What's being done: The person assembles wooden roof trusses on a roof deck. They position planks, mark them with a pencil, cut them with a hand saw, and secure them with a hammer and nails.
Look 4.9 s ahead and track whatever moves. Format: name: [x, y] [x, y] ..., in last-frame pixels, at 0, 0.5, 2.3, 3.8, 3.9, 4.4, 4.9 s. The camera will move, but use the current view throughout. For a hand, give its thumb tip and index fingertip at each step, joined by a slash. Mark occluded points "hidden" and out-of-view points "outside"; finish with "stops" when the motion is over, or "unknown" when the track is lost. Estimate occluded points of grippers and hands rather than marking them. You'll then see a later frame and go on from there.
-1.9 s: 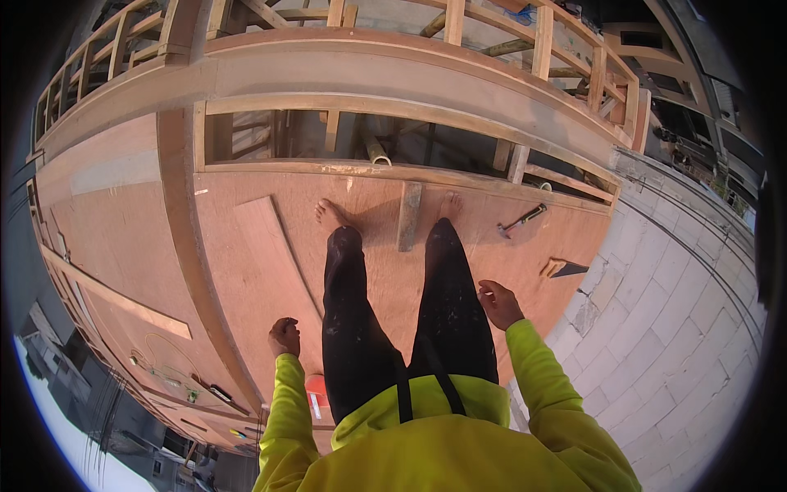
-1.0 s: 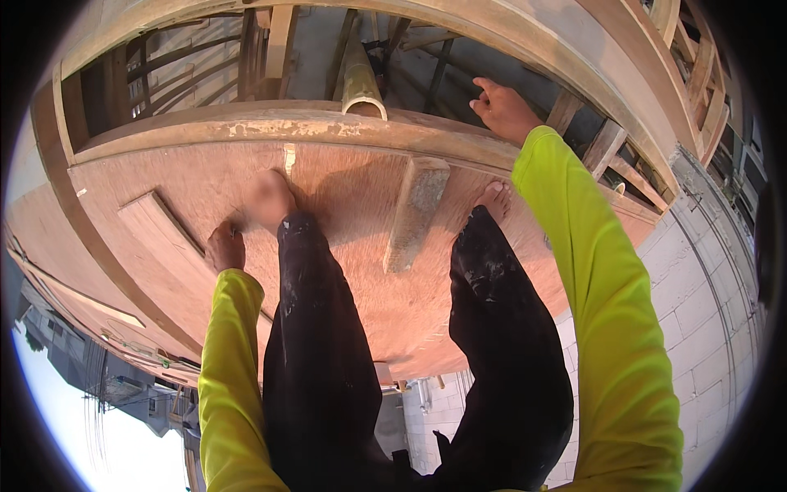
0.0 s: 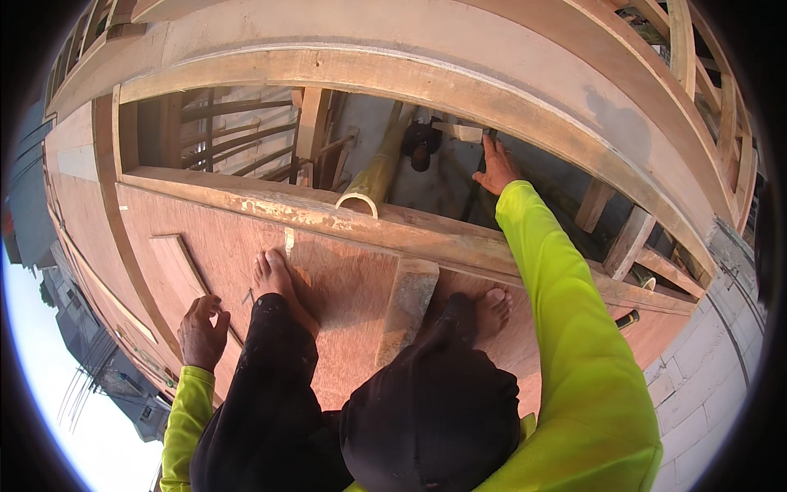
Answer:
long pale wooden plank: [459, 130] [462, 149] [673, 279] [312, 146] [325, 149] [402, 159] [300, 141]
left hand: [224, 314]/[217, 300] [211, 347]/[201, 334] [545, 278]/[718, 232] [237, 134]/[244, 101] [230, 143]/[236, 111] [242, 154]/[248, 123] [237, 148]/[239, 127]
right hand: [477, 174]/[485, 134] [490, 170]/[483, 153] unknown

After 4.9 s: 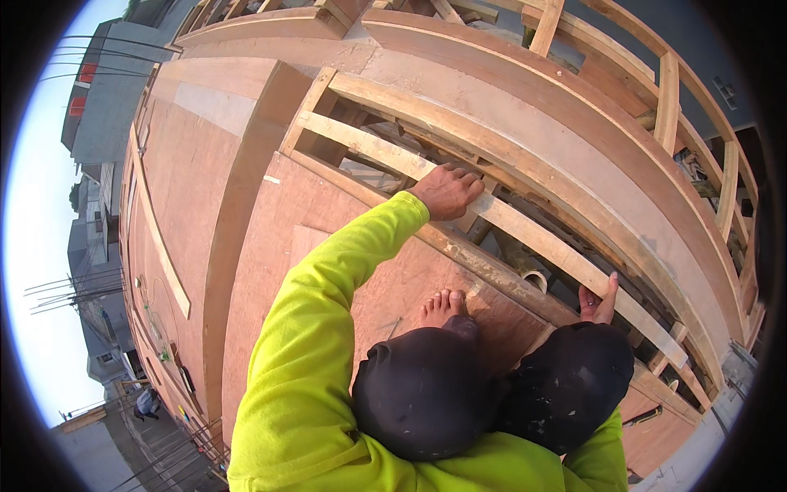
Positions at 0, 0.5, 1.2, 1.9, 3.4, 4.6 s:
long pale wooden plank: [507, 219] [511, 213] [528, 233] [508, 270] [486, 234] [502, 224]
left hand: [461, 199]/[472, 184] [462, 203]/[478, 184] [447, 199]/[467, 178] [430, 195]/[450, 178] [451, 204]/[472, 187] [478, 226]/[493, 200]
right hand: [615, 272]/[603, 274] [612, 269]/[599, 269] [622, 318]/[632, 302] [651, 334]/[668, 319] [626, 340]/[641, 302] [613, 332]/[632, 311]

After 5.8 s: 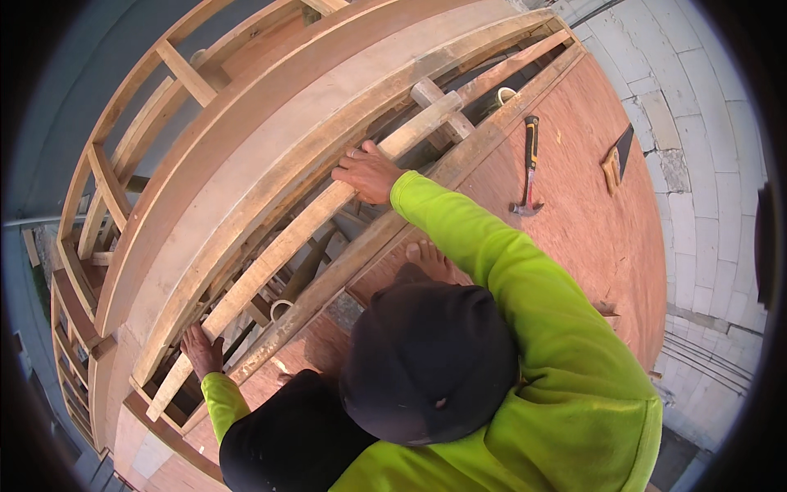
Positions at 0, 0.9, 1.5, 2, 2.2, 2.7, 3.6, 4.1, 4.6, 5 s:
long pale wooden plank: [295, 236] [291, 237] [222, 227] stops
left hand: [220, 342]/[198, 320] [231, 343]/[193, 314] [214, 298]/[176, 256] [212, 311]/[175, 291] [252, 402]/[227, 401] [597, 447]/[594, 442] [607, 434]/[606, 423] outside/[552, 484] outside outside
right hand: [360, 187]/[343, 178] [414, 185]/[412, 169] [554, 294]/[559, 290] [445, 231]/[438, 225] [481, 177]/[469, 175] [639, 99]/[613, 101] outside outside outside outside

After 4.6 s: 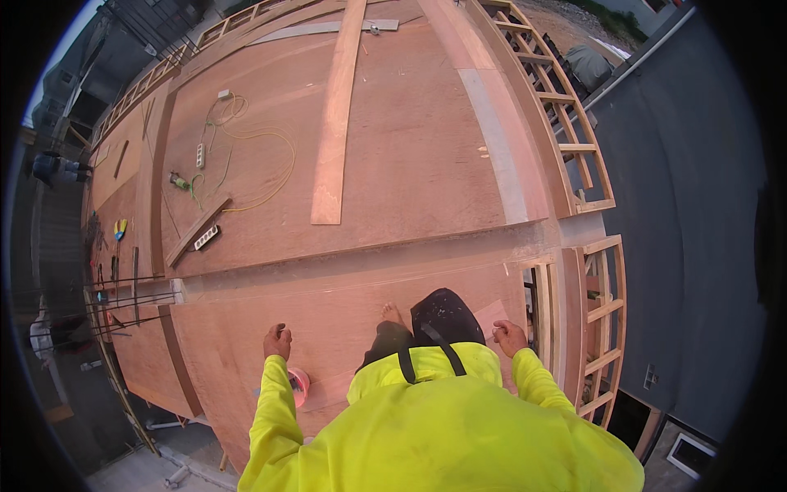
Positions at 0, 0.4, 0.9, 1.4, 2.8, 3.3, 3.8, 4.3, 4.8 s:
orange pencil: [365, 49] [365, 49] [365, 49] [365, 49] [383, 77] [369, 145] [400, 219] [434, 374] [428, 442]
left hand: [288, 331]/[286, 326] [323, 261]/[320, 261] [323, 186]/[320, 191] [308, 147]/[307, 156] [302, 58]/[302, 61] [403, 74]/[408, 80] [502, 144]/[499, 146] [496, 284]/[502, 278] [513, 419]/[514, 410]
right hand: [494, 332]/[494, 326] [497, 254]/[499, 254] [464, 77]/[465, 79] [395, 63]/[397, 64] [363, 78]/[366, 96] [354, 144]/[354, 151] [392, 202]/[386, 208] [422, 355]/[419, 356] [420, 431]/[418, 429]

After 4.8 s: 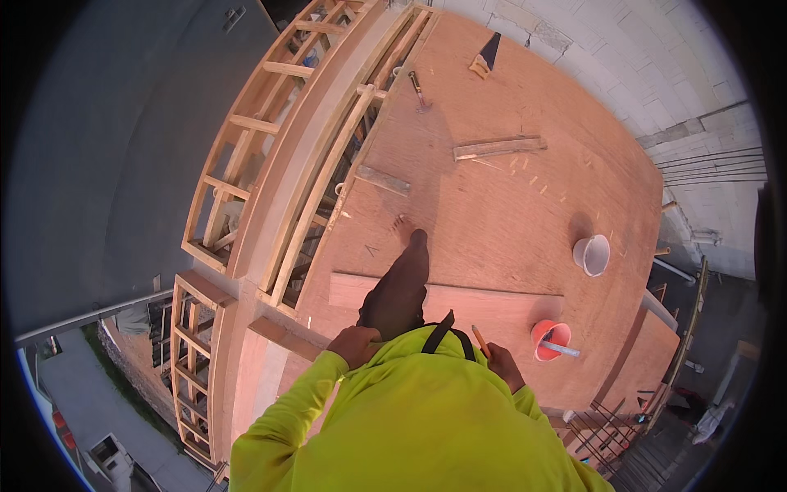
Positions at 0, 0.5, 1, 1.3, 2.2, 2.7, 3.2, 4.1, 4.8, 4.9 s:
long pale wooden plank: [320, 187] [320, 187] [320, 187] [320, 187] [336, 164] [333, 164] [336, 160] [341, 153] [363, 122] [363, 122]
orange pencil: [481, 342] [511, 173] [487, 56] [457, 46] [383, 90] [380, 92] [380, 93] [374, 80] [373, 67] [373, 67]
left hand: [383, 348]/[376, 344] [389, 224]/[382, 228] [421, 131]/[420, 143] [374, 118]/[370, 122] [362, 123]/[352, 118] [362, 121]/[352, 117] [363, 120]/[352, 116] [358, 134]/[341, 126] [363, 129]/[356, 138] [362, 129]/[354, 139]
right hand: [478, 357]/[477, 355] [507, 205]/[510, 207] [494, 71]/[498, 75] [465, 56]/[464, 62] [386, 104]/[383, 101] [387, 104]/[382, 101] [387, 105]/[381, 101] [379, 93]/[371, 86] [377, 77]/[376, 78] [376, 77]/[375, 78]

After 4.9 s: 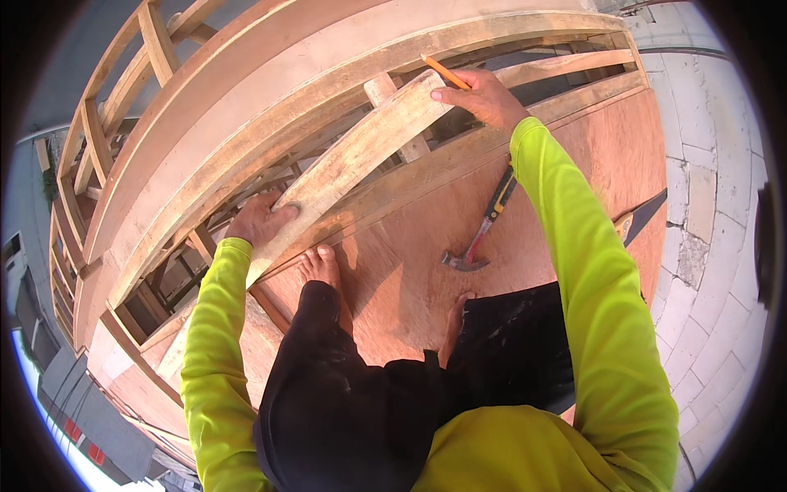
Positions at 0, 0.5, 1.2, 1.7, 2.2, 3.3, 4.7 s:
long pale wooden plank: [299, 205] [268, 205] [249, 275] [258, 264] stops
orange pencil: [446, 73] [390, 37] [257, 124] [260, 191] [430, 113] hidden hidden
hand saw with wooden handle: [642, 215] [642, 215] [642, 215] hidden hidden [635, 221] [166, 82]
short weathered wood block: [271, 311] [271, 311] [271, 322] [271, 329] [267, 365] hidden [226, 387]
left hand: [296, 210]/[280, 198] [268, 206]/[260, 211] [236, 262]/[250, 267] [278, 283]/[250, 285] [331, 251]/[322, 239] [300, 253]/[270, 229] [201, 284]/[199, 296]
right hand: [432, 95]/[435, 84] [365, 57]/[383, 51] [248, 143]/[260, 130] [255, 218]/[264, 208] [437, 121]/[433, 116] [595, 241]/[611, 226] outside

